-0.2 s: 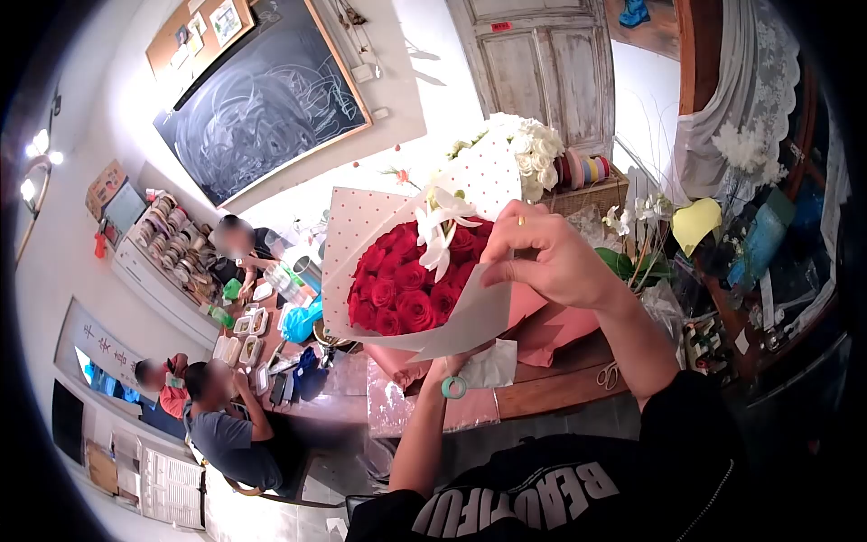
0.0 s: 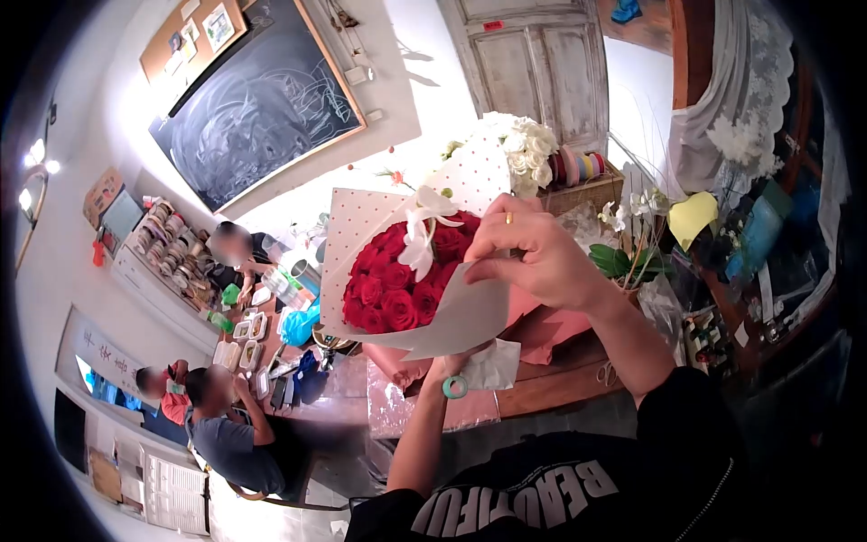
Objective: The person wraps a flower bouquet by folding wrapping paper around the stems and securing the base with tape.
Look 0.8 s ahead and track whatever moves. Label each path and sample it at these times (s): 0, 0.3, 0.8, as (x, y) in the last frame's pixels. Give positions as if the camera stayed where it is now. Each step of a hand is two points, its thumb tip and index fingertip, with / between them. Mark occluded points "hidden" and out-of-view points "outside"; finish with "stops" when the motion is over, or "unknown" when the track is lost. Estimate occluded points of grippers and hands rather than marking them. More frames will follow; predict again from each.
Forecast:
red rose bouquet in wrapping paper: (417, 275) (435, 260) (438, 233)
small green tape roll: (454, 388) (454, 380) (456, 360)
left hand: (489, 338)/(485, 323) (499, 329)/(495, 311) (489, 302)/(487, 287)
right hand: (478, 279)/(480, 265) (484, 234)/(486, 231) (507, 305)/(515, 296)

